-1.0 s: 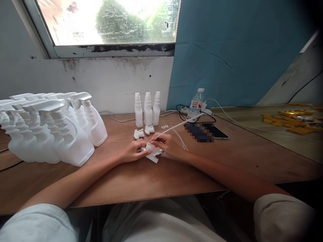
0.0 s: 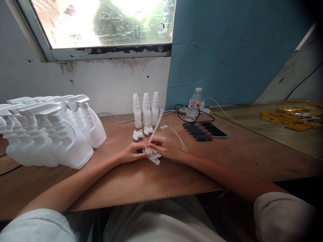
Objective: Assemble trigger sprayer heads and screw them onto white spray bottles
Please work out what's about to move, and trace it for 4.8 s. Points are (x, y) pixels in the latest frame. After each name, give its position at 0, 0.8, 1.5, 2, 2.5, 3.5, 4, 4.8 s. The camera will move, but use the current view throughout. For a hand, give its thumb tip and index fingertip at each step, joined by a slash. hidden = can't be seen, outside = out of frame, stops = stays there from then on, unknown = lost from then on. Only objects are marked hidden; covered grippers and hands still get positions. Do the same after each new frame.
white trigger sprayer head: (153, 155) (152, 132) (229, 54) (216, 60) (158, 97) (147, 102) (148, 100) (149, 100)
white plastic spray bottle: (137, 112) (137, 112) (128, 110) (129, 112) (150, 132) (149, 136) stops
thin white dip tube: (157, 126) (162, 101) (167, 73) (167, 78) hidden hidden hidden hidden
left hand: (149, 156)/(152, 152) (138, 111)/(135, 112) (136, 106)/(137, 96) (138, 109)/(144, 98) (148, 122)/(150, 119) (150, 101)/(154, 97) (143, 96)/(151, 95) (143, 99)/(151, 99)
right hand: (148, 143)/(151, 146) (162, 131)/(160, 127) (207, 60)/(213, 51) (196, 65)/(200, 59) (153, 110)/(154, 106) (145, 112)/(145, 103) (147, 109)/(146, 106) (148, 107)/(146, 106)

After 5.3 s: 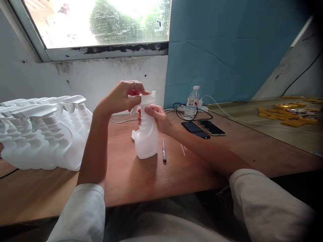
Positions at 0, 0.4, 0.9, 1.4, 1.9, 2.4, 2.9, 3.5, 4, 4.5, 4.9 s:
white trigger sprayer head: (146, 101) (146, 101) (147, 103) (145, 103) (127, 105) (85, 107) (76, 108) (73, 108) (75, 107) (74, 108) (71, 109)
white plastic spray bottle: (147, 138) (147, 138) (151, 141) (149, 141) (136, 142) (102, 141) (95, 141) (93, 140) (93, 140) (93, 140) (91, 139)
left hand: (140, 99)/(146, 100) (142, 99)/(148, 99) (136, 81)/(144, 85) (107, 70)/(114, 79) (128, 103)/(128, 99) (94, 105)/(88, 105) (80, 104)/(74, 104) (77, 107)/(67, 105) (75, 104)/(65, 100) (78, 106)/(67, 102) unknown
right hand: (146, 107)/(143, 111) (141, 111)/(141, 112) (145, 117)/(139, 118) (140, 119)/(137, 119) (146, 110)/(145, 112) (163, 133)/(170, 137) (164, 136)/(172, 140) (163, 135)/(174, 142) (162, 134)/(173, 142) (161, 133)/(173, 142) (164, 117)/(176, 128)

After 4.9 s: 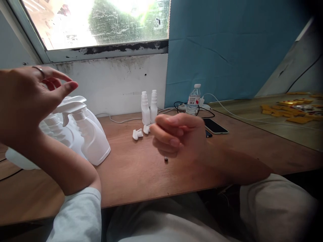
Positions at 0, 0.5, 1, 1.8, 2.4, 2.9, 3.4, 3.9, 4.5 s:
white trigger sprayer head: (137, 134) (137, 134) (138, 134) (144, 142) (150, 152) (151, 150) (150, 149) (147, 151) (149, 152)
small white ring gasket: hidden (161, 125) (161, 125) (161, 127) (158, 140) (158, 139) (148, 143) hidden hidden
right hand: (164, 116)/(177, 127) (176, 117)/(180, 114) (177, 131)/(177, 128) (164, 132)/(160, 130) (159, 141)/(156, 140) (157, 141)/(159, 142) (158, 148)/(150, 148) (156, 153)/(155, 153) (155, 153)/(152, 152)

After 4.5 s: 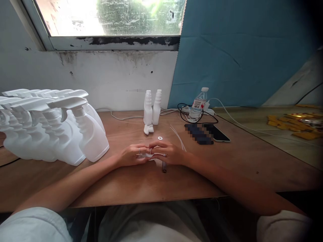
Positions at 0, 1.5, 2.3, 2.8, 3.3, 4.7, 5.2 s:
thin white dip tube: (179, 138) (181, 142) (177, 119) (174, 117) (173, 125) (178, 126) (176, 121)
right hand: (154, 157)/(151, 155) (176, 138)/(183, 141) (172, 127)/(176, 125) (164, 135)/(165, 133) (158, 145)/(160, 141) (158, 147)/(159, 145) (157, 144)/(159, 143)

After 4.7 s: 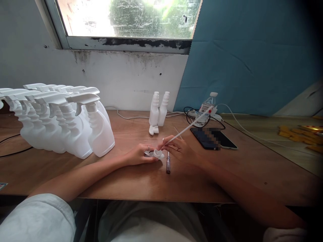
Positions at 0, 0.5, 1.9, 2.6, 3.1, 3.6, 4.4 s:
white trigger sprayer head: (157, 155) (157, 154) (158, 154) (158, 154) (157, 154) (157, 152) (236, 123)
thin white dip tube: (186, 128) (184, 123) (174, 124) (183, 124) (175, 122) (175, 116) (183, 109)
left hand: (158, 160)/(161, 155) (158, 159)/(161, 155) (158, 158)/(159, 156) (159, 158)/(160, 155) (158, 158)/(161, 154) (157, 144)/(157, 135) (148, 120)/(146, 111)
right hand: (165, 147)/(165, 145) (163, 144)/(165, 143) (158, 148)/(161, 153) (158, 148)/(161, 151) (157, 148)/(158, 149) (165, 148)/(158, 147) (219, 119)/(223, 113)

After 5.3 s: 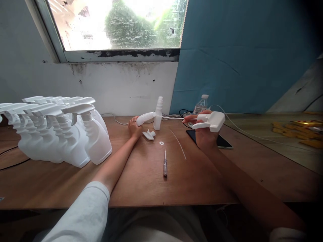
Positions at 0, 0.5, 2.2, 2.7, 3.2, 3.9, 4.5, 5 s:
white trigger sprayer head: (212, 122) (196, 124) (156, 107) (156, 106) (155, 101) (157, 106) stops
white plastic spray bottle: (144, 119) (164, 132) (152, 139) (152, 139) (153, 151) (153, 139) stops
left hand: (138, 125)/(139, 117) (156, 138)/(160, 128) unknown
right hand: (199, 121)/(202, 116) (183, 128)/(188, 121) (154, 113)/(155, 113) (160, 112)/(156, 113) (154, 112)/(157, 112) (155, 115)/(156, 110) (153, 115)/(153, 110) (152, 115)/(152, 115)

